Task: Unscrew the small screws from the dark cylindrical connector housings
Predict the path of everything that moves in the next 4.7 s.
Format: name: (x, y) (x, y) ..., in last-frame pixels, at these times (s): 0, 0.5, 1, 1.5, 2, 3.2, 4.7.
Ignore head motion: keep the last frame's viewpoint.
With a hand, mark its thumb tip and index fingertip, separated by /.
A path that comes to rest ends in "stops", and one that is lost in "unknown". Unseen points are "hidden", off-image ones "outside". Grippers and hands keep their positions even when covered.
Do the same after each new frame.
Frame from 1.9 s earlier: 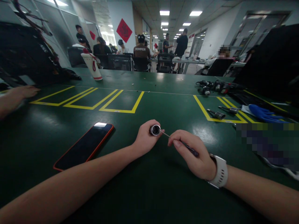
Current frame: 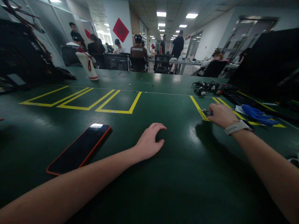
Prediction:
purple-handled screwdriver: (210, 111) (204, 113) (197, 116) (186, 120) (181, 132) (184, 139) (184, 143)
dark cylindrical connector housing: (225, 111) (225, 111) (226, 110) (176, 124) (161, 133) (158, 138) (156, 135)
left hand: (163, 140)/(167, 130) (163, 140)/(168, 131) (163, 140)/(168, 132) (163, 140)/(168, 124) (161, 138)/(165, 128) (165, 140)/(162, 141) (164, 139)/(160, 139)
right hand: (210, 115)/(209, 114) (218, 102)/(221, 103) (225, 105)/(230, 107) (179, 128)/(182, 124) (173, 133)/(171, 133) (177, 131)/(177, 142) (176, 138)/(175, 146)

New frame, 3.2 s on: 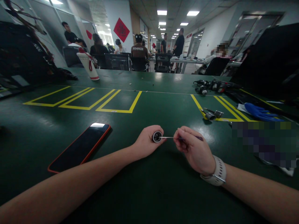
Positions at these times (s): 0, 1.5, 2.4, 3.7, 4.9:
right hand: (177, 130)/(176, 141) (175, 137)/(174, 145) (175, 136)/(176, 146) (174, 135)/(175, 144) (174, 139)/(171, 146)

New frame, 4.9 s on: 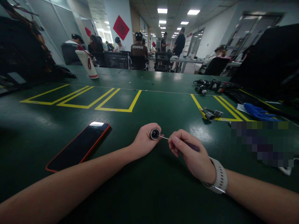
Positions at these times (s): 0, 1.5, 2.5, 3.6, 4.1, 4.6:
purple-handled screwdriver: (181, 142) (177, 153) (179, 153) (200, 118) hidden hidden
dark cylindrical connector housing: (155, 134) (153, 132) (150, 131) (184, 112) (238, 105) hidden
left hand: (163, 137)/(159, 138) (163, 134)/(158, 136) (165, 132)/(157, 133) (161, 137)/(164, 118) (164, 140)/(168, 126) (164, 141)/(169, 127)
right hand: (173, 139)/(171, 146) (168, 153)/(169, 160) (171, 153)/(171, 159) (188, 120)/(189, 117) (231, 105)/(233, 105) unknown

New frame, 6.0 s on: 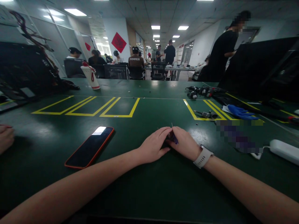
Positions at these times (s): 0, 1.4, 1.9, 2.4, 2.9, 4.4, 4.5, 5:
purple-handled screwdriver: (174, 136) (198, 121) (190, 139) (185, 144) (187, 144) (186, 141) (186, 141) (188, 139)
dark cylindrical connector housing: (169, 137) (161, 140) (162, 140) (165, 138) (164, 138) stops
left hand: (169, 149)/(173, 130) (163, 144)/(165, 133) (163, 143)/(166, 132) (163, 144)/(172, 139) (162, 142)/(168, 134) (162, 142)/(165, 133) stops
right hand: (169, 140)/(170, 136) (191, 120)/(189, 122) (184, 134)/(179, 141) (178, 142)/(178, 150) (180, 140)/(180, 149) (178, 134)/(181, 145) (178, 134)/(182, 145) (179, 131)/(184, 142)

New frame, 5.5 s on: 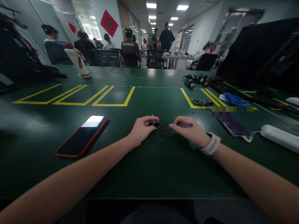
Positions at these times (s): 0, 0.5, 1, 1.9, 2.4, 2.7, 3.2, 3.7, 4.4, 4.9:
purple-handled screwdriver: (181, 126) (184, 123) (186, 121) (184, 125) (185, 126) (183, 124) (177, 141) (176, 145) (175, 146) (185, 127)
right hand: (170, 124)/(175, 130) (172, 120)/(172, 130) (175, 112)/(175, 125) (173, 124)/(178, 132) (170, 126)/(175, 136) (173, 118)/(171, 129) (165, 137)/(163, 138) (165, 139)/(163, 141) (164, 141)/(162, 143) (170, 126)/(172, 134)

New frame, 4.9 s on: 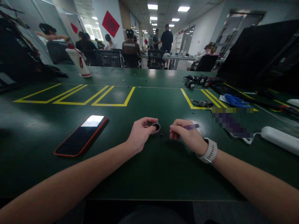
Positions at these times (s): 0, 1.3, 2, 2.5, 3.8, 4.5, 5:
purple-handled screwdriver: (185, 128) (182, 137) (177, 146) (175, 148) (176, 150) (207, 104) (205, 105)
left hand: (157, 127)/(158, 121) (162, 129)/(163, 119) (164, 129)/(163, 120) (163, 128)/(164, 121) (163, 129)/(164, 122) (157, 126)/(159, 118) (157, 126)/(159, 119)
right hand: (169, 126)/(172, 134) (170, 130)/(169, 135) (166, 136)/(165, 141) (165, 138)/(165, 142) (166, 137)/(165, 142) (198, 102)/(198, 103) (196, 99)/(196, 101)

